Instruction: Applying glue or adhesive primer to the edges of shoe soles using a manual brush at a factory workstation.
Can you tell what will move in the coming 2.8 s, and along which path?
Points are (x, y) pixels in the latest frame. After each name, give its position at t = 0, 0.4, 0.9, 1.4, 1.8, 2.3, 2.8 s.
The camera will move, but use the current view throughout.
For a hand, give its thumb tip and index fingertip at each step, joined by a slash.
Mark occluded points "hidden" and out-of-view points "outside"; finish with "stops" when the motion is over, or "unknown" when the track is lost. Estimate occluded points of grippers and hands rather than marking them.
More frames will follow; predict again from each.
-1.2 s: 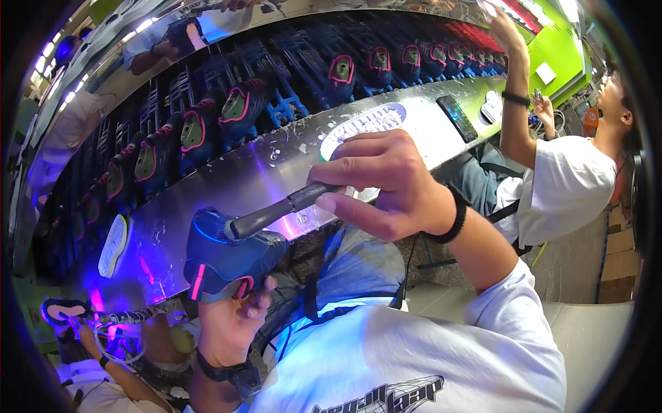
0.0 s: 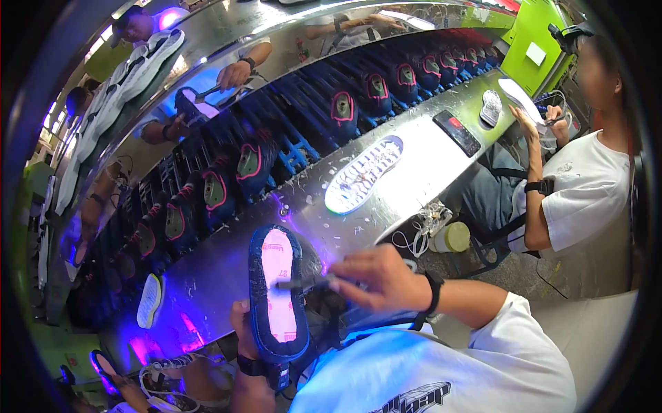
black glue brush: (316, 282) (376, 218) (388, 222) (372, 230) (368, 245) (346, 270) (333, 280)
navy shoe with pink trim: (277, 292) (283, 207) (297, 131) (253, 164) stops
navy shoe with pink trim: (252, 165) (252, 165) (252, 165) (215, 200) (213, 252) (285, 313) (241, 325)
left hand: (233, 298)/(285, 284) (277, 194)/(272, 173) (294, 134)/(289, 117) (221, 192)/(208, 178) (212, 265)/(197, 234) (283, 341)/(269, 306) (224, 336)/(219, 308)
right hand: (338, 283)/(333, 269) (385, 235)/(380, 227) (396, 234)/(389, 232) (382, 243)/(377, 241) (380, 262)/(373, 257) (357, 285)/(352, 277) (342, 294)/(341, 283)

